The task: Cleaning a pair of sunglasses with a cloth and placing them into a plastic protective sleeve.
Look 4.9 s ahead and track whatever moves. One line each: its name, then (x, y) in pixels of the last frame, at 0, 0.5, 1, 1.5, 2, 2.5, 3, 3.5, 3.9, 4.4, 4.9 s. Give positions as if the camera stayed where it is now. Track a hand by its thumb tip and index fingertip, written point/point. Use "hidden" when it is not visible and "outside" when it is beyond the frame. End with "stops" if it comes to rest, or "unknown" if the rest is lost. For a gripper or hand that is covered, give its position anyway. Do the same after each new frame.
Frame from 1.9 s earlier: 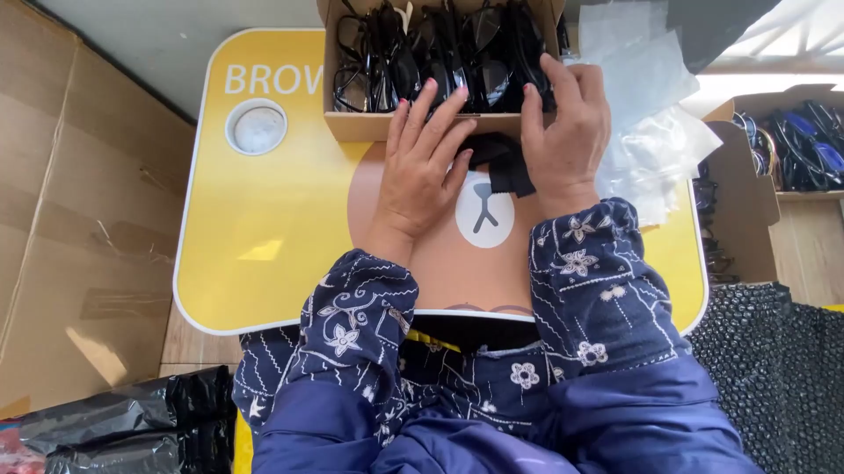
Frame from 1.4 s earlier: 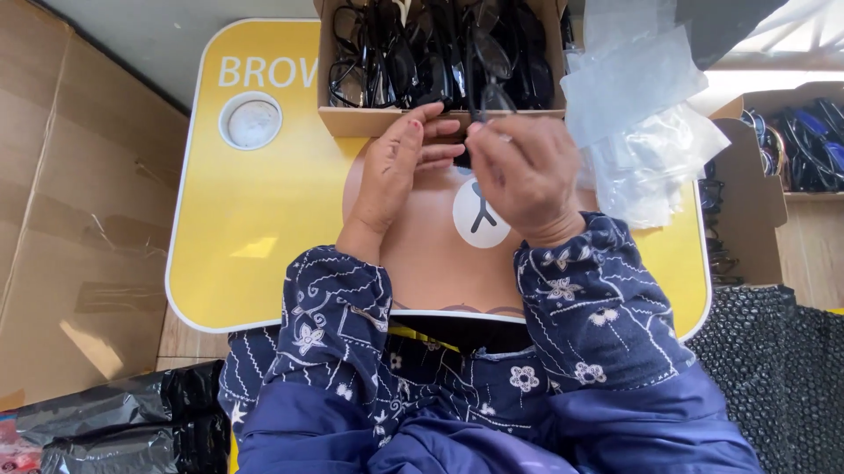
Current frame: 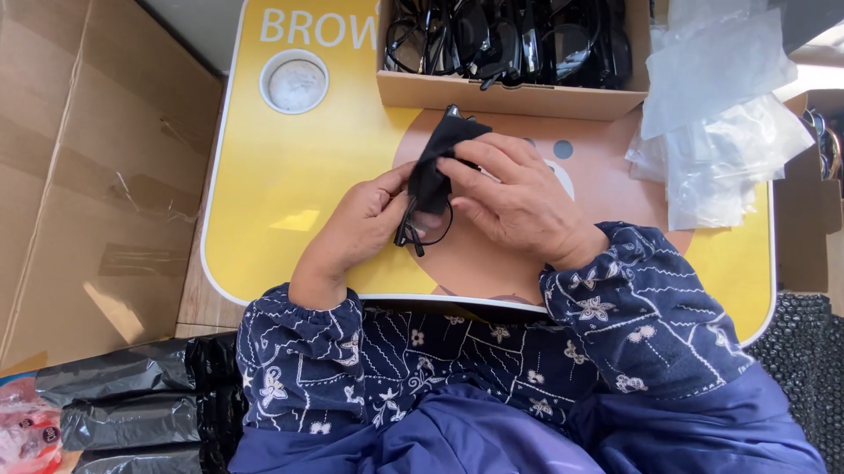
black-framed glasses: (429, 191) (436, 175) (450, 176) (430, 187) (434, 234) (430, 218) (432, 201) (436, 193) (427, 188) (412, 178) (420, 175)
black cleaning cloth: (442, 155) (470, 157) (476, 178) (469, 205) stops
left hand: (412, 189)/(432, 166) (409, 191)/(426, 163) (428, 200)/(439, 175) (407, 189)/(413, 190) (442, 233)/(452, 258) (407, 178)/(411, 162) (432, 192)/(435, 180) (429, 186)/(434, 179) (416, 177)/(421, 168) (332, 150)/(338, 140) (341, 146)/(346, 126)
right hand: (451, 196)/(440, 162) (465, 183)/(474, 169) (487, 164)/(502, 116) (506, 175)/(497, 189) (459, 209)/(445, 173) (461, 184)/(460, 174) (461, 182)/(461, 163) (498, 147)/(488, 136) (506, 146)/(492, 145) (507, 144)/(492, 140) (518, 142)/(508, 142)

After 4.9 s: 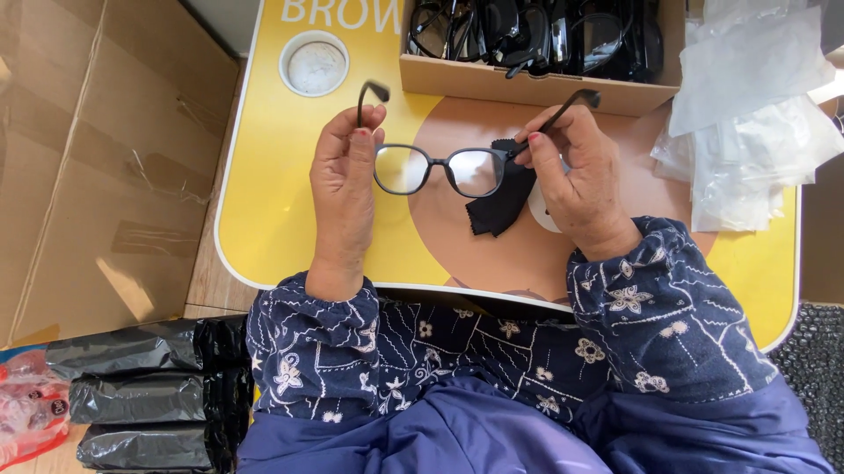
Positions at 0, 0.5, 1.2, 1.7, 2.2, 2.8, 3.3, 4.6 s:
black-framed glasses: (439, 163) (412, 165) (438, 230) (448, 230) (442, 238) (446, 235) (445, 236) (428, 192)
black cleaning cloth: (502, 195) (502, 195) (512, 155) (434, 125) (439, 123) (390, 142) (395, 152) (441, 136)
left hand: (361, 130)/(367, 110) (325, 128)/(336, 111) (401, 141)/(419, 138) (413, 147)/(431, 146) (432, 155)/(450, 157) (423, 158)/(425, 134) (399, 172)/(399, 115) (386, 130)/(383, 95)
right hand: (542, 132)/(531, 133) (500, 169)/(506, 143) (540, 121)/(531, 126) (476, 122)/(476, 121) (468, 130)/(490, 121) (437, 141)/(450, 116) (433, 172)/(419, 139) (463, 127)/(472, 129)

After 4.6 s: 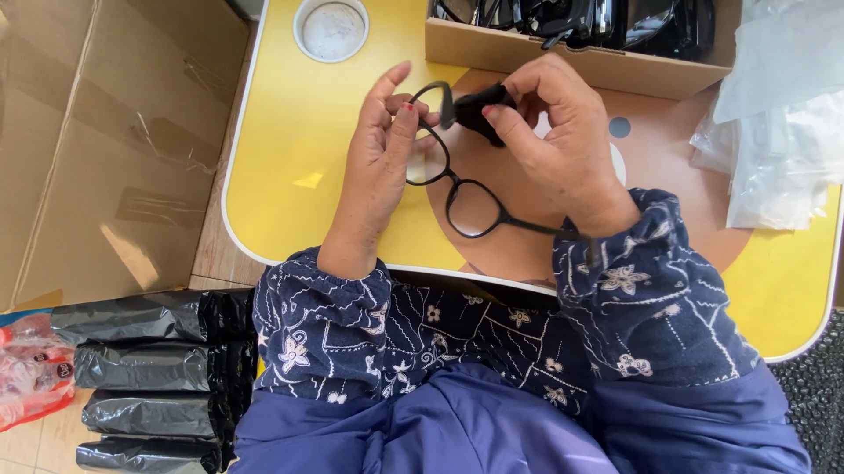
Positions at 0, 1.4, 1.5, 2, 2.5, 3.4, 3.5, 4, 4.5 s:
black-framed glasses: (450, 175) (469, 191) (469, 189) (477, 189) (493, 177) (457, 167) (450, 160) (454, 155) (470, 144)
black cleaning cloth: (483, 112) (444, 181) (451, 183) (474, 167) (488, 145) (476, 157) (478, 160) (481, 159) (486, 157)
left hand: (409, 105)/(407, 66) (431, 123)/(450, 103) (431, 123)/(454, 106) (451, 135)/(480, 125) (473, 167)/(464, 96) (407, 111)/(425, 97) (390, 105)/(407, 93) (419, 130)/(443, 87) (483, 198)/(466, 86)
right hand: (493, 105)/(504, 108) (448, 159)/(460, 144) (439, 174)/(445, 146) (460, 132)/(461, 145) (469, 137)/(458, 105) (465, 162)/(461, 161) (472, 180)/(466, 171) (462, 171)/(463, 175) (477, 159)/(456, 163)

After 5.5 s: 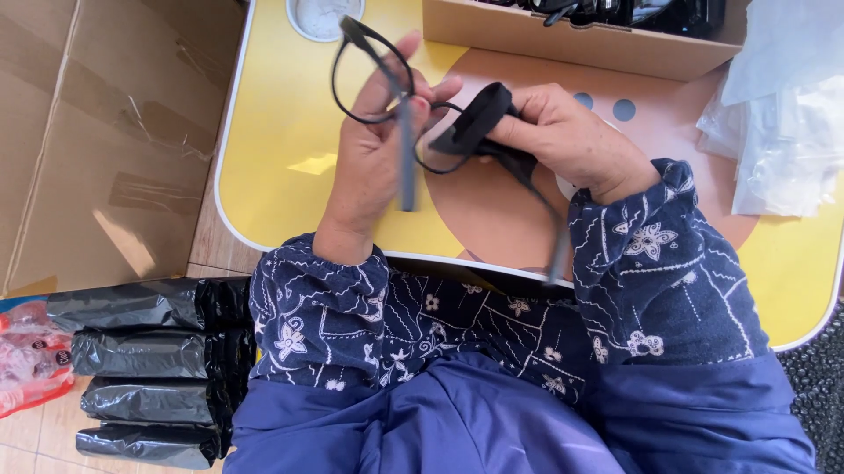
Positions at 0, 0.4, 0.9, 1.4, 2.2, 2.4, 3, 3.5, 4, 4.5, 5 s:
black-framed glasses: (411, 105) (366, 99) (374, 106) (378, 84) (368, 88) (372, 87) (372, 85) (381, 86) (392, 78) (387, 77) (414, 97)
black cleaning cloth: (483, 125) (459, 122) (447, 152) (459, 133) (505, 97) (536, 50) (516, 72) (454, 137) (457, 131) (456, 127) (480, 107)
left hand: (426, 101)/(413, 40) (360, 73)/(339, 29) (356, 68)/(338, 37) (414, 100)/(340, 27) (409, 97)/(337, 29) (415, 99)/(340, 24) (412, 94)/(338, 27) (404, 90)/(349, 35) (400, 91)/(364, 27) (380, 88)/(368, 33) (398, 90)/(414, 47)
right hand: (476, 121)/(451, 127) (493, 134)/(445, 120) (449, 166)/(442, 150) (454, 143)/(446, 122) (500, 99)/(494, 72) (565, 41)/(546, 32) (534, 51)/(524, 73) (445, 155)/(435, 127) (447, 151)/(433, 118) (462, 146)/(451, 130) (540, 99)/(486, 80)

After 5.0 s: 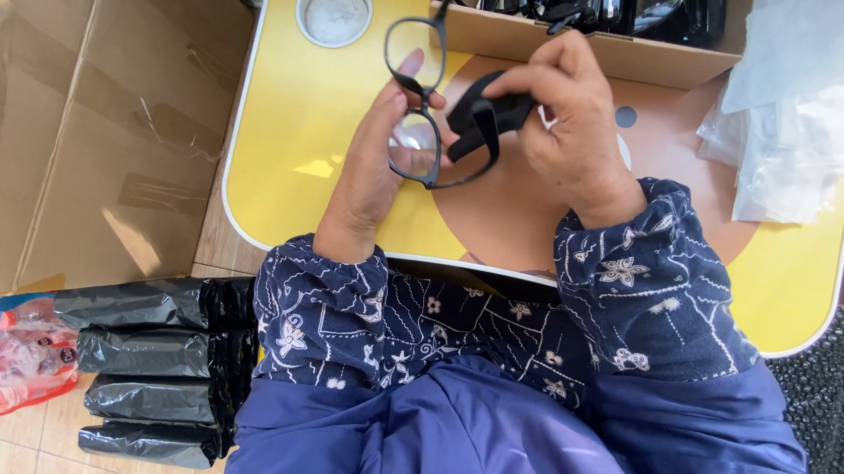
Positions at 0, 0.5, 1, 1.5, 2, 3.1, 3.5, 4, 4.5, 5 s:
black-framed glasses: (421, 103) (444, 119) (445, 122) (454, 128) (456, 133) stops
black cleaning cloth: (485, 113) (469, 87) (470, 70) (474, 99) (467, 105) (481, 78) (470, 113) (467, 116) (487, 94) (471, 115)
left hand: (405, 95)/(421, 54) (429, 102)/(452, 70) (421, 99)/(452, 77) (427, 101)/(460, 75) (437, 109)/(463, 86) (445, 113)/(471, 85) (426, 99)/(462, 79) (439, 114)/(476, 89) (433, 108)/(469, 82) (429, 103)/(468, 80)
right hand: (544, 105)/(491, 87) (468, 124)/(466, 82) (475, 117)/(461, 60) (498, 121)/(483, 78) (495, 109)/(476, 94) (504, 84)/(488, 67) (481, 114)/(467, 97) (463, 116)/(471, 110) (488, 99)/(492, 86) (482, 126)/(470, 110)

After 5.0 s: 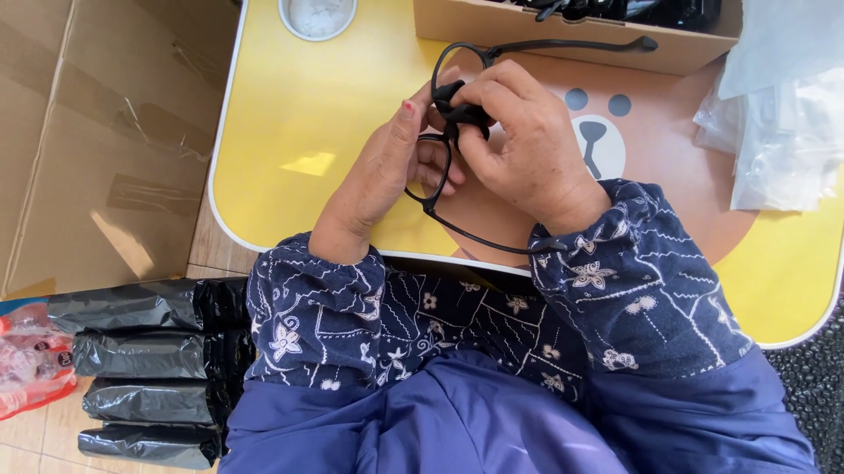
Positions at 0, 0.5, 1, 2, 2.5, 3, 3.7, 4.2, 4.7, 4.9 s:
black cleaning cloth: (460, 108) (469, 77) (457, 94) (443, 129) (439, 132) (443, 132) (483, 78) (467, 51) (461, 74) (463, 78)
left hand: (415, 97)/(456, 72) (432, 106)/(456, 68) (419, 101)/(455, 77) (417, 100)/(461, 79) (416, 102)/(460, 74) (413, 98)/(451, 61) (416, 98)/(453, 67) (425, 101)/(449, 64) (429, 106)/(447, 70) (431, 106)/(448, 67)
right hand: (471, 119)/(459, 103) (497, 98)/(468, 53) (468, 105)/(451, 87) (438, 134)/(443, 124) (456, 141)/(453, 129) (460, 142)/(462, 133) (486, 83)/(481, 66) (483, 88)/(460, 54) (486, 95)/(458, 80) (485, 95)/(460, 83)

